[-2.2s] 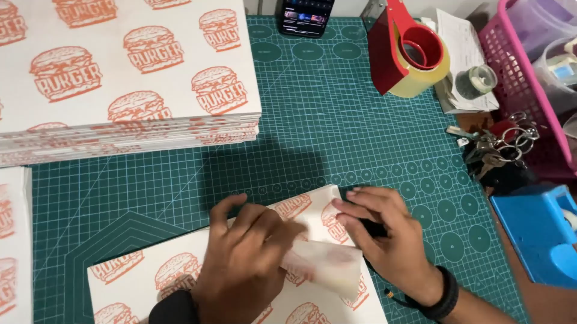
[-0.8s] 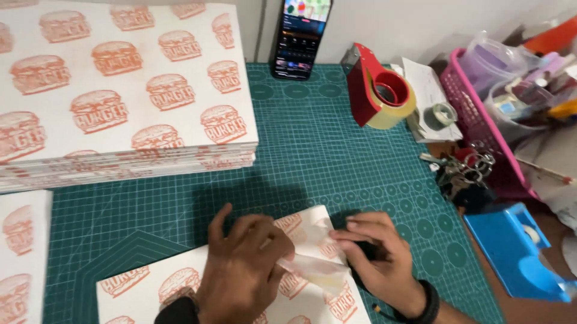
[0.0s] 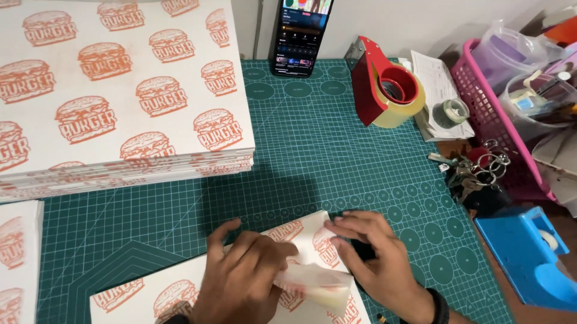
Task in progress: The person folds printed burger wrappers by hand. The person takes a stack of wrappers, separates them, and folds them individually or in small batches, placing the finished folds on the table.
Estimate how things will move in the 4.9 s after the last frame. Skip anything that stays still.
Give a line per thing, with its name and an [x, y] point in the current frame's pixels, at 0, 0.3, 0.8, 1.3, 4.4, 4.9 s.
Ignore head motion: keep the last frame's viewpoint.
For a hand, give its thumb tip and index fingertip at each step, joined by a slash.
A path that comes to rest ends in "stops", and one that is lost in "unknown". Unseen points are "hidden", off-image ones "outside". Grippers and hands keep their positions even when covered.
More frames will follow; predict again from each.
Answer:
small batch of burger wrappers: [239, 283] [235, 285] [232, 285] [233, 284] [162, 255] [170, 240]
left hand: [277, 270]/[290, 255] [281, 273]/[286, 267] [283, 275]/[289, 266] [278, 268]/[292, 268] unknown
right hand: [338, 244]/[336, 223] [348, 252]/[351, 239] [335, 251]/[340, 228] [334, 247]/[333, 222] unknown

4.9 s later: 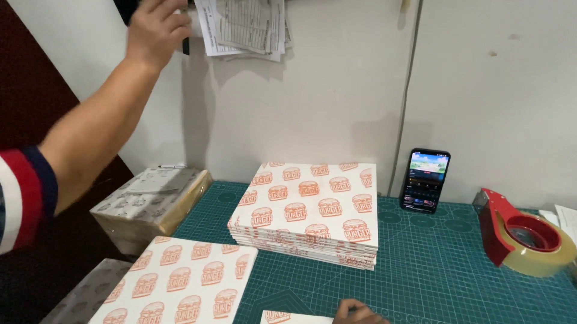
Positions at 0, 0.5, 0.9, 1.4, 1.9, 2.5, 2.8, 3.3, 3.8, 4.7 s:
small batch of burger wrappers: [298, 319] outside outside outside outside outside outside outside outside outside
left hand: [152, 14]/[164, 4] outside outside outside outside outside outside outside outside outside

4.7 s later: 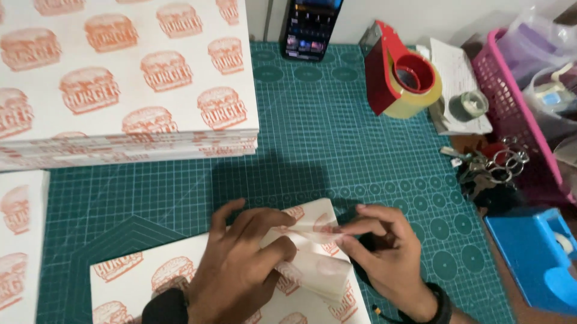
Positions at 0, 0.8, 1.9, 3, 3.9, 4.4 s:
small batch of burger wrappers: [230, 274] [232, 277] [233, 264] stops
left hand: [271, 265]/[284, 258] [267, 258]/[285, 255] [286, 246]/[294, 255] [281, 248]/[297, 242] [282, 249]/[290, 247] [276, 253]/[294, 242]
right hand: [339, 243]/[360, 212] [341, 244]/[362, 218] [336, 237]/[340, 210] [336, 235]/[340, 212] [339, 236]/[341, 221] [336, 233]/[338, 213]

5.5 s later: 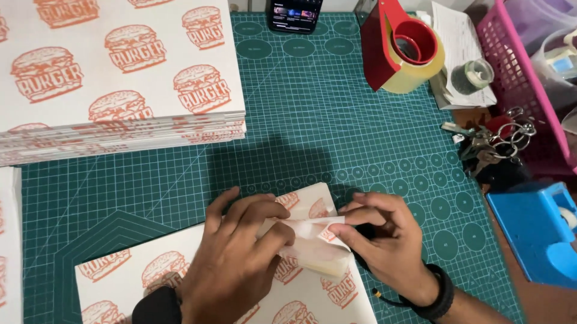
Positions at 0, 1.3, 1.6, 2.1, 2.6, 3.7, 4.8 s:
small batch of burger wrappers: [225, 268] [225, 267] [226, 266] [229, 269] [229, 269] [229, 268] [232, 284]
left hand: [271, 243]/[285, 240] [278, 239]/[289, 239] [271, 240]/[288, 244] [266, 241]/[289, 240] [271, 242]/[295, 240] [273, 245]/[289, 235] [291, 254]/[293, 254]
right hand: [335, 235]/[361, 201] [341, 230]/[347, 216] [332, 222]/[339, 196] [332, 220]/[339, 196] [339, 218]/[342, 196] [338, 219]/[342, 197] [343, 276]/[385, 239]

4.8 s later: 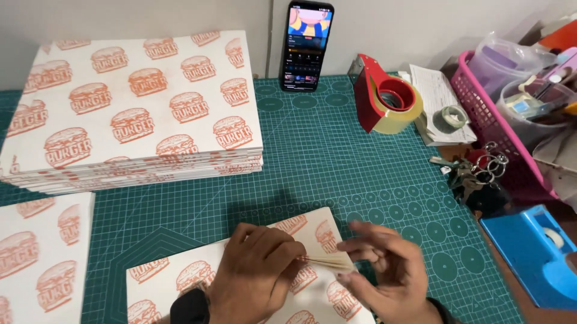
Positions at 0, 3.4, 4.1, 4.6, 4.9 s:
thin stack of burger wrappers: [43, 261] [127, 279] [245, 277] [253, 282] [261, 272]
small batch of burger wrappers: [251, 279] [351, 281] [257, 274] [255, 260] hidden
left hand: [298, 257]/[299, 256] outside [136, 301]/[139, 312] [160, 310]/[147, 299] [149, 313]/[123, 284]
right hand: [342, 276]/[371, 239] [351, 258]/[330, 255] [363, 235]/[340, 264] [350, 255]/[329, 243] [365, 250]/[347, 246]

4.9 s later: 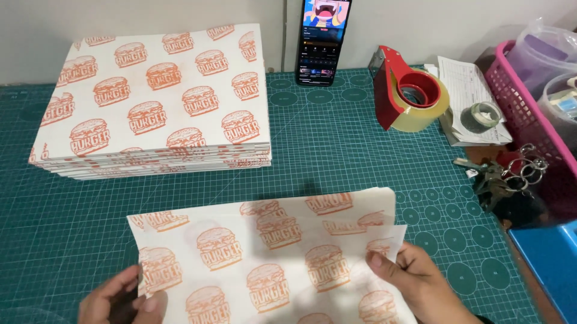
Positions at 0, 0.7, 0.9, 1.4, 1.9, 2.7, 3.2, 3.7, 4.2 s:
thin stack of burger wrappers: [266, 268] [373, 213] [468, 162] [486, 180] [481, 185] [492, 180] [487, 186] [486, 187] [408, 116]
left hand: [156, 298]/[135, 269] [243, 224]/[236, 180] [334, 153]/[334, 116] [375, 128]/[366, 102] [380, 147]/[372, 112] [368, 147]/[356, 113] [367, 151]/[366, 122] [366, 151]/[367, 123] [300, 78]/[285, 35]
right hand: [370, 256]/[353, 250] [507, 240]/[495, 226] outside outside outside outside outside [568, 258]/outside unknown

